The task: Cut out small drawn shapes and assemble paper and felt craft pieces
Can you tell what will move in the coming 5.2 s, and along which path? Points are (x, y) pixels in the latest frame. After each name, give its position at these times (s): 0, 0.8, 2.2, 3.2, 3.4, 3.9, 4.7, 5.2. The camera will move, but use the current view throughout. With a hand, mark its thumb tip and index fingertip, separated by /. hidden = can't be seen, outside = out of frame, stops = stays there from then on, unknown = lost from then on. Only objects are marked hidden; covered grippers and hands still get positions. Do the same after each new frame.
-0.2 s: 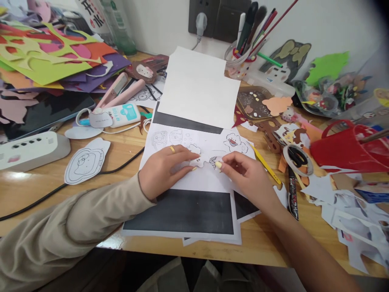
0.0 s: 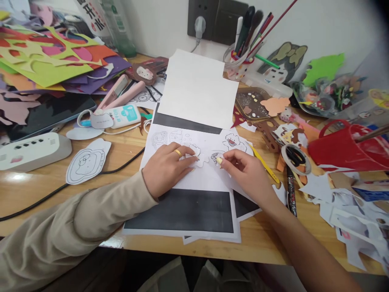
small striped paper cutout: (216, 158) (217, 158) (205, 176) (210, 168) (210, 167) (203, 169) (203, 169) (202, 172)
oblong paper cutout with ladder pattern: (199, 161) (202, 162) (202, 188) (201, 180) (200, 176) (199, 178) (199, 179) hidden
left hand: (193, 167)/(198, 160) (191, 161)/(195, 158) (201, 168)/(200, 176) (198, 169)/(202, 163) (197, 166)/(202, 161) (202, 172)/(204, 173) (203, 175)/(205, 174) (204, 183)/(204, 179)
right hand: (222, 160)/(222, 163) (223, 160)/(223, 169) (214, 179)/(203, 171) (222, 165)/(215, 165) (221, 171)/(212, 158) (213, 177)/(205, 162) (212, 176)/(206, 170) (210, 181)/(206, 178)

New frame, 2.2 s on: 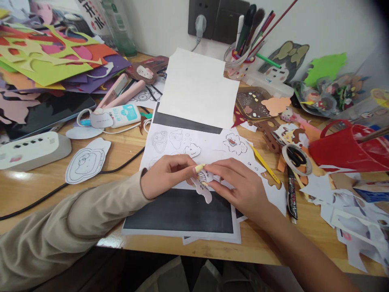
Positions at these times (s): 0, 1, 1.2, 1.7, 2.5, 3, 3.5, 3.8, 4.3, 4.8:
small striped paper cutout: (205, 176) (210, 168) (211, 167) (204, 169) (203, 169) (202, 172) (201, 174) (201, 171) (208, 172) (220, 152)
oblong paper cutout with ladder pattern: (202, 188) (201, 180) (200, 176) (200, 178) (199, 179) hidden hidden hidden hidden (198, 173)
left hand: (201, 168)/(200, 176) (198, 169)/(202, 163) (197, 166)/(202, 161) (202, 173)/(204, 173) (203, 175)/(205, 174) (204, 183)/(204, 179) (205, 186)/(203, 182) (204, 183)/(202, 186) (204, 185)/(199, 190) (199, 167)/(195, 170)
right hand: (214, 179)/(203, 171) (223, 166)/(216, 166) (221, 171)/(212, 158) (213, 177)/(205, 162) (212, 176)/(207, 170) (210, 182)/(206, 178) (213, 182)/(205, 177) (215, 177)/(206, 175) (224, 168)/(218, 170) (226, 163)/(221, 159)

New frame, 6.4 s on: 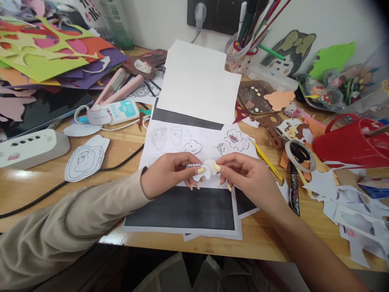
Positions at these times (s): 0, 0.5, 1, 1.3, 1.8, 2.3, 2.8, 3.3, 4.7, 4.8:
right hand: (221, 167)/(217, 166) (221, 166)/(215, 165) (219, 171)/(212, 173) (221, 168)/(214, 174) (221, 168)/(214, 177) (219, 169)/(212, 174) (219, 170)/(210, 174) (217, 170)/(210, 175) (209, 179)/(215, 187) (210, 180)/(215, 187)

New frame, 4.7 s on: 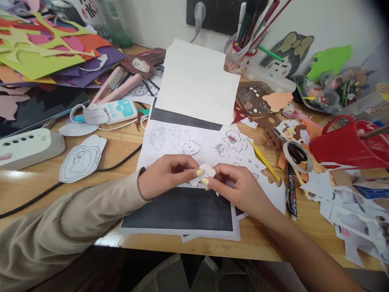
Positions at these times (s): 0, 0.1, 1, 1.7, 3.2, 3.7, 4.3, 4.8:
oblong paper cutout with ladder pattern: (198, 177) (197, 177) (198, 178) (199, 177) (197, 176) (196, 172) (195, 171) (192, 167)
left hand: (203, 172)/(200, 175) (202, 172)/(199, 175) (202, 175)/(200, 178) (201, 173)/(200, 176) (200, 172)/(199, 175) (200, 167)/(198, 172) (199, 164)/(196, 170) (195, 158)/(192, 166)
right hand: (208, 180)/(213, 188) (208, 181)/(213, 188) (210, 179)/(212, 183) (215, 173)/(210, 176) (220, 166)/(212, 173) (220, 173)/(210, 167) (222, 172)/(209, 165) (221, 174)/(208, 160)

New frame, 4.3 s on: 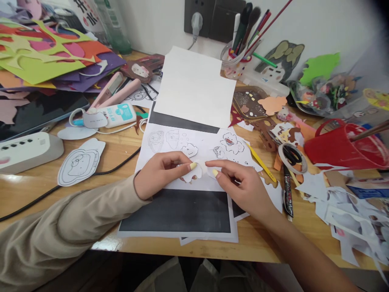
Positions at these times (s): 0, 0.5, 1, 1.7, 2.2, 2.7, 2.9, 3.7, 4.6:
oblong paper cutout with ladder pattern: (193, 174) (190, 169) (191, 172) (195, 173) (197, 173) (187, 156) (200, 178) (201, 176) (202, 181)
left hand: (196, 166)/(194, 172) (192, 161)/(190, 169) (195, 163)/(192, 171) (187, 153)/(195, 166) (199, 173)/(200, 179) (191, 163)/(188, 173) (199, 179)/(198, 191) (200, 175)/(202, 193) (201, 190)/(206, 190)
right hand: (219, 174)/(207, 167) (218, 175)/(205, 162) (217, 173)/(211, 169) (212, 175)/(216, 179) (212, 174)/(216, 179) (212, 178)/(218, 185) (216, 175)/(221, 183) (206, 185)/(205, 169) (213, 182)/(205, 175)

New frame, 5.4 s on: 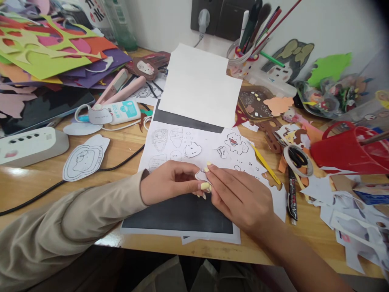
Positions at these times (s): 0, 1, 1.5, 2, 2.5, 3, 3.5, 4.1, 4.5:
oblong paper cutout with ladder pattern: (203, 178) (203, 179) (206, 182) (204, 175) (206, 192) (204, 183) (205, 175) (205, 178) (208, 181)
cloud-shaped paper face cutout: (193, 150) (193, 150) (193, 150) (193, 150) (193, 150) (198, 143) (212, 162) (208, 165) (208, 167)
left hand: (205, 187)/(207, 187) (203, 182)/(210, 192) (202, 184)/(208, 192) (201, 173)/(205, 186) (205, 187)/(209, 194) (205, 180)/(205, 180) (203, 171)/(204, 168) (202, 175)/(202, 171) (203, 170)/(207, 176)
right hand: (214, 189)/(208, 176) (216, 182)/(204, 177) (236, 169)/(226, 169) (228, 172)/(222, 168) (205, 153)/(202, 145) (206, 142)/(207, 138) (223, 166)/(226, 169) (217, 167)/(217, 166) (218, 168)/(216, 165)

